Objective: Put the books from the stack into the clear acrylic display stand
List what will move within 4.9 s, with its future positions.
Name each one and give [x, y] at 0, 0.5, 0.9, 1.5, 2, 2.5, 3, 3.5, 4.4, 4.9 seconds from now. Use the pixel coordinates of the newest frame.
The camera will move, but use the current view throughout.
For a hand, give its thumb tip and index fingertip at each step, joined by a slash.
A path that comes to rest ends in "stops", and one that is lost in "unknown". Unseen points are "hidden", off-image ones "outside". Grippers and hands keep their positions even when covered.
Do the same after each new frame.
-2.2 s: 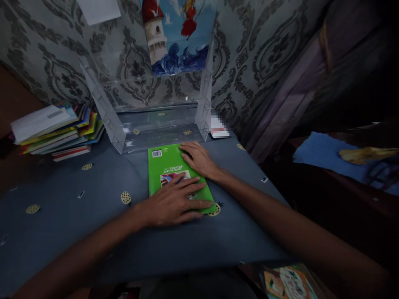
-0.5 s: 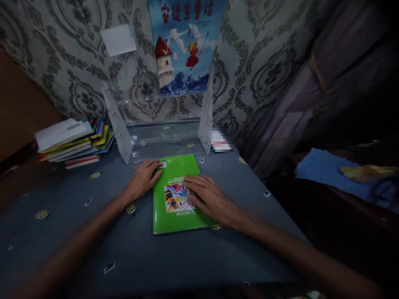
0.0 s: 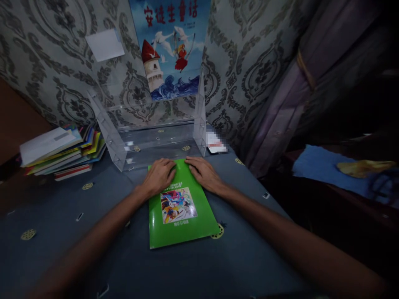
left hand: [175, 170]/[177, 167] [186, 169]/[191, 164] [187, 168]/[191, 164] [189, 170]/[192, 167] [191, 183]/[194, 172] [189, 171]/[191, 164] [197, 226]/[208, 212] [202, 254]/[221, 243] [152, 214]/[151, 193] [156, 189]/[152, 181]
right hand: [190, 167]/[183, 162] [193, 167]/[184, 160] [193, 167]/[185, 161] [192, 169]/[184, 164] [196, 179]/[188, 171] [196, 180]/[189, 173] [219, 224]/[202, 211] [229, 255]/[207, 238] [199, 200]/[193, 184] [189, 198]/[187, 179]

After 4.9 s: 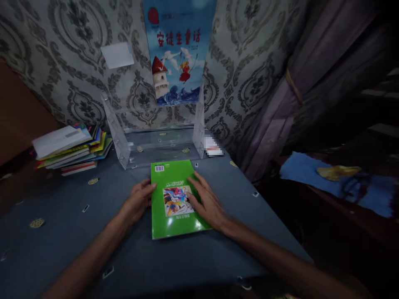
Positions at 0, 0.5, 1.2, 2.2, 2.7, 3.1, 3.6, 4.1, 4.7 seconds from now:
green illustrated book: [178, 197] [177, 151] [181, 195] [180, 193] [179, 195] [179, 196] [180, 197] [179, 193] [179, 192]
left hand: [159, 184]/[154, 178] [153, 163]/[152, 144] [155, 203]/[171, 193] [166, 183]/[171, 177] [162, 175]/[164, 172] [177, 173]/[182, 169] [188, 169]/[192, 164] [192, 179]/[196, 173] [198, 196]/[202, 189]
right hand: [188, 194]/[186, 177] [204, 159]/[202, 149] [203, 187]/[193, 188] [203, 186]/[191, 186] [176, 180]/[168, 175] [189, 166]/[182, 162] [194, 165]/[184, 159] [203, 175]/[190, 168] [208, 188]/[194, 180]

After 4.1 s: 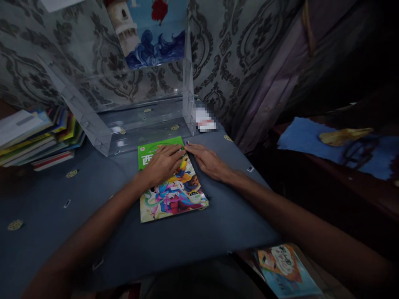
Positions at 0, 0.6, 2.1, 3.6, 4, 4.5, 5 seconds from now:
left hand: [181, 161]/[186, 153] [188, 179]/[193, 170] [148, 173]/[142, 156] [137, 161]/[139, 158] [143, 167]/[142, 156] [170, 169]/[169, 158] [156, 162]/[150, 149]
right hand: [193, 155]/[179, 148] [199, 169]/[184, 161] [170, 165]/[171, 150] [173, 155]/[173, 144] [179, 149]/[175, 149] [176, 150]/[175, 146] [173, 159]/[170, 153]

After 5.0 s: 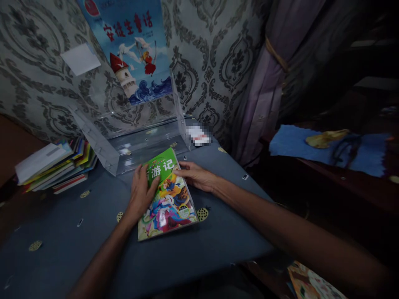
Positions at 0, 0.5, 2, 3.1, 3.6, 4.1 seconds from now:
green illustrated book: [165, 194] [167, 194] [164, 195] [164, 195] [165, 194] [152, 180]
left hand: [157, 177]/[152, 165] [137, 169]/[138, 170] [137, 170]/[142, 169] [137, 171]/[144, 168] [141, 174]/[144, 167] [108, 160]/[124, 155]
right hand: [170, 172]/[168, 168] [172, 175]/[166, 166] [168, 176]/[164, 170] [168, 176]/[165, 170] [170, 173]/[169, 168] [165, 163]/[157, 149]

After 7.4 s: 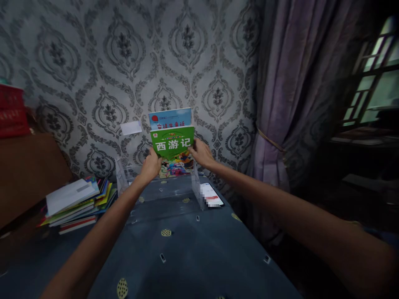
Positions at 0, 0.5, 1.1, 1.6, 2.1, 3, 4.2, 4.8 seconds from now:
left hand: [160, 159]/[156, 151] [159, 157]/[156, 151] [158, 158]/[157, 151] [158, 158]/[156, 150] [158, 158]/[156, 149] [157, 162]/[154, 152] [78, 199]/[81, 186] [59, 212]/[73, 203]
right hand: [188, 148]/[188, 144] [190, 147]/[188, 148] [189, 144]/[188, 143] [186, 137]/[184, 136] unknown

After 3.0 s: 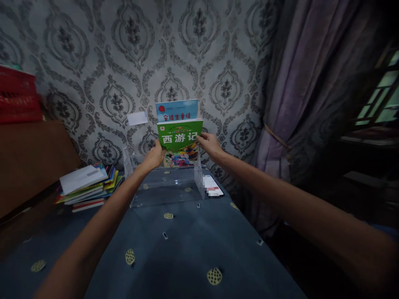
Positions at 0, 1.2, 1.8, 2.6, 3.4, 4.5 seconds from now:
white envelope: [84, 178] [84, 178] [79, 180] [174, 228] [184, 231] [181, 232]
left hand: [163, 151]/[161, 142] [93, 179]/[95, 169] [74, 192]/[86, 185] [193, 276]/[193, 240] [169, 229]/[167, 227] [165, 226]/[172, 222]
right hand: [194, 136]/[191, 136] [169, 216]/[168, 217] [170, 218]/[167, 219] [182, 206]/[181, 210] [194, 211]/[191, 198] [188, 228]/[190, 213]

